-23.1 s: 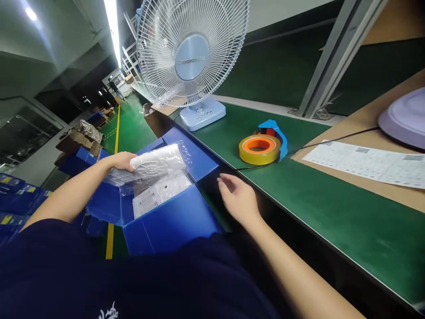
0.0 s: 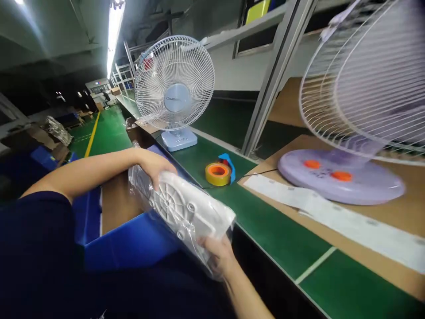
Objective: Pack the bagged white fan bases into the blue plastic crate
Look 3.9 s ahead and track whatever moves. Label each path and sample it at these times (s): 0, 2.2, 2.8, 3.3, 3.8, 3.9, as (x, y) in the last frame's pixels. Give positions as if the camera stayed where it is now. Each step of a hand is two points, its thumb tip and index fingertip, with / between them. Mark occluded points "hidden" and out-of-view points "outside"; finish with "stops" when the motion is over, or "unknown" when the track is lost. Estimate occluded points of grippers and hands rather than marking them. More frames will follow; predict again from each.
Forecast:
bagged white fan base: (184, 213) hidden (134, 198) (136, 197) hidden hidden
right hand: (199, 239)/(194, 215) (199, 243)/(198, 239) (201, 244)/(199, 239) (201, 246)/(198, 242) (225, 274)/(221, 262) (262, 296)/(254, 286)

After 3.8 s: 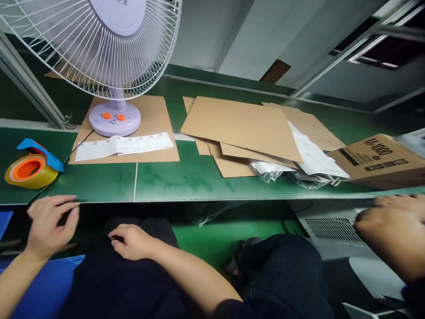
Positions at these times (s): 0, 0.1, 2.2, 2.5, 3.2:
bagged white fan base: (313, 155) (313, 155) (300, 139) (297, 137) hidden
left hand: (76, 208)/(76, 207) (102, 199)/(104, 199) (121, 190)/(123, 188) stops
right hand: (111, 244)/(105, 239) (127, 230)/(123, 230) (345, 155)/(347, 157) (324, 142)/(318, 141) unknown

